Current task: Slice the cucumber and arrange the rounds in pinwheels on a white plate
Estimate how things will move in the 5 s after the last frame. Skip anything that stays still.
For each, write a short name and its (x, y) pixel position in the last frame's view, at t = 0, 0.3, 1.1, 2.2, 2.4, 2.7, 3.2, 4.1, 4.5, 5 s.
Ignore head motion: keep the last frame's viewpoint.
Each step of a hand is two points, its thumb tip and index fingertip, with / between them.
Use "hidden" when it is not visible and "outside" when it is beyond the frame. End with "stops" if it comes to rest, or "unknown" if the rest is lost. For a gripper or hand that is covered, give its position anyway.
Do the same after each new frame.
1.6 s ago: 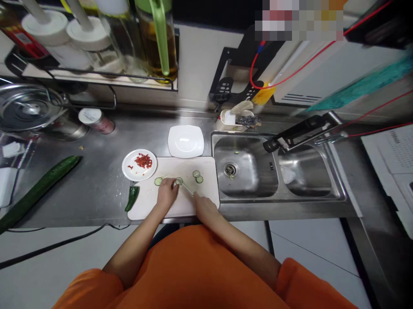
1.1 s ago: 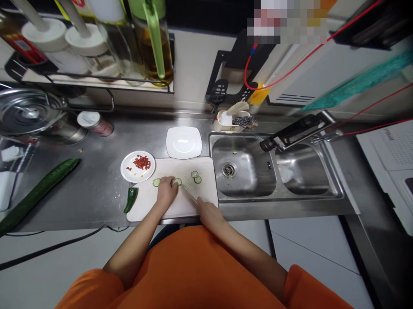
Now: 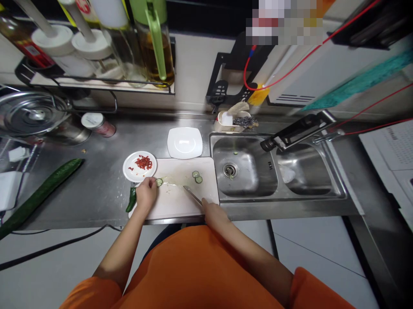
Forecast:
kitchen knife with black handle: (194, 197) (194, 197) (195, 197) (194, 196) (191, 193) (187, 190) (187, 189) (192, 196) stops
cucumber slice: (196, 174) (196, 174) (196, 175) (177, 180) (178, 180) (178, 180) (178, 180) (179, 180) (170, 179) (159, 182)
left hand: (154, 182)/(154, 181) (154, 183)/(155, 181) (193, 173)/(194, 173) (176, 183)/(176, 178) (175, 184)/(176, 178) (175, 183)/(176, 178) (175, 183)/(176, 178) (175, 179)/(177, 179) (168, 180)/(168, 179) (154, 183)/(155, 181)
right hand: (210, 212)/(203, 204) (209, 213)/(203, 204) (209, 211)/(202, 203) (209, 212)/(202, 204) (206, 209)/(199, 199) (198, 202)/(194, 197) (198, 201)/(193, 197) (208, 212)/(201, 205) stops

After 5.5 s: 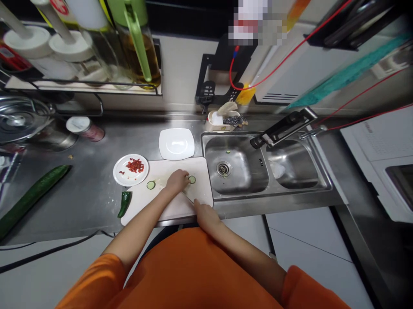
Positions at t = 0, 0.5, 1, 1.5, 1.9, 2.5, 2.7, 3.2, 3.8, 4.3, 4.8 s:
kitchen knife with black handle: (188, 198) (190, 197) (188, 196) (188, 195) (182, 190) (181, 190) (181, 190) (186, 196) stops
cucumber slice: (192, 179) (192, 179) (175, 179) (173, 181) (173, 181) (173, 181) (173, 180) (173, 181) (168, 181) (151, 184) (151, 184)
left hand: (188, 180)/(188, 177) (190, 180)/(192, 179) (171, 179)/(174, 174) (171, 184)/(171, 179) (172, 184)/(171, 180) (172, 184)/(171, 181) (172, 184)/(171, 181) (172, 184)/(171, 181) (167, 181)/(168, 180) (147, 185)/(148, 184) (169, 178)/(169, 174)
right hand: (202, 210)/(195, 204) (202, 210)/(196, 203) (203, 211)/(196, 202) (203, 209)/(197, 202) (194, 203)/(189, 196) (193, 202)/(188, 199) (192, 202)/(187, 198) (201, 212)/(195, 206) stops

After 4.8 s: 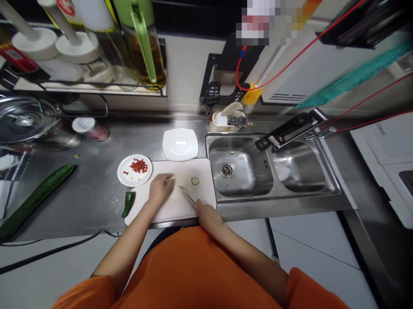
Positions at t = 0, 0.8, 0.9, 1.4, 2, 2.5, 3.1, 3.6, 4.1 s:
cucumber slice: (195, 181) (190, 177) (186, 177) (175, 182) stops
left hand: (172, 179)/(172, 175) (191, 178)/(192, 178) (185, 176)/(185, 177) (173, 184)/(173, 182) stops
right hand: (205, 212)/(198, 205) (205, 211)/(198, 204) (205, 211)/(198, 204) (204, 212)/(198, 204) (201, 207)/(195, 202) (197, 204)/(191, 201) (196, 204)/(191, 200) (196, 206)/(190, 200) (205, 213)/(198, 207)

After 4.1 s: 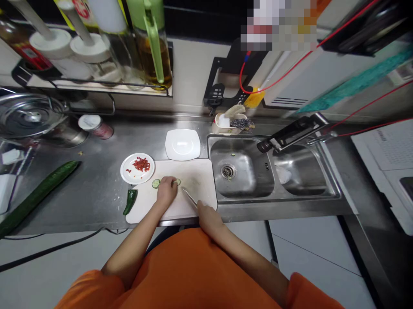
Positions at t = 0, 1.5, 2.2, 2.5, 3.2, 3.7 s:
kitchen knife with black handle: (190, 197) (203, 191) (209, 181) (209, 181) (210, 200) (210, 200)
square white plate: (183, 145) (183, 145) (183, 145) (183, 145) (184, 145) (185, 171)
cucumber slice: (177, 182) (156, 184) hidden hidden hidden (156, 183)
left hand: (174, 183)/(176, 180) (151, 186)/(152, 183) (161, 181)/(162, 178) (169, 164)/(166, 160) (171, 157)/(170, 156) (171, 186)/(168, 188)
right hand: (206, 213)/(199, 207) (211, 207)/(207, 193) (207, 197)/(207, 184) (209, 197)/(207, 185) (203, 155)/(199, 153) (207, 182)/(203, 179)

